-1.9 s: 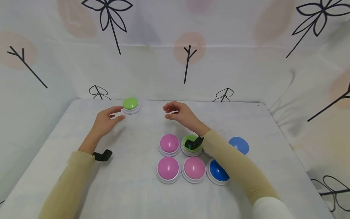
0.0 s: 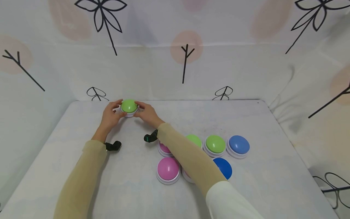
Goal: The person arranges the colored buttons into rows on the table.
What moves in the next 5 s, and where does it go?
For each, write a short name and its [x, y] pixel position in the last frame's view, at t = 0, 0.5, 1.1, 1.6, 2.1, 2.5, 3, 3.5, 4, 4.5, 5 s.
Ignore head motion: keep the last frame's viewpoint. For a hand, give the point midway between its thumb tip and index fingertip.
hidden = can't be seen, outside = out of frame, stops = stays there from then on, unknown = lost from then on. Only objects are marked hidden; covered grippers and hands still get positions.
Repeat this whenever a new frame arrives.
green button with white base: [129, 108] [132, 110] [132, 112] [133, 110] [133, 107] [135, 106] [141, 106] [149, 108] [157, 111] [166, 116] [176, 123]
right hand: [138, 108] [138, 110] [138, 111] [139, 109] [139, 107] [141, 106] [148, 106] [156, 108] [164, 111] [174, 116] [184, 124]

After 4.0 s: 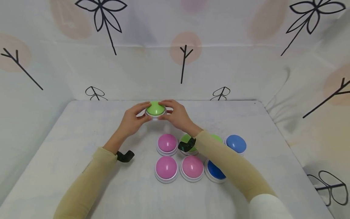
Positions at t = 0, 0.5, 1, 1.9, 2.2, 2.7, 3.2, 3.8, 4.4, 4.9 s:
green button with white base: [156, 110] [165, 115] [174, 122] [197, 135] [203, 141] [214, 146] [226, 153] [238, 161] [242, 165] [244, 166]
left hand: [156, 111] [166, 116] [176, 123] [198, 137] [204, 143] [216, 149] [227, 156] [238, 164] [238, 170] [240, 175]
right hand: [163, 111] [173, 115] [182, 123] [206, 137] [212, 143] [223, 148] [236, 155] [248, 162] [252, 165] [254, 167]

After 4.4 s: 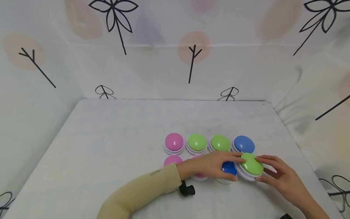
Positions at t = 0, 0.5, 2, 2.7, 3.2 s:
left hand: [247, 171] [249, 177] [248, 178] [248, 171] [241, 161]

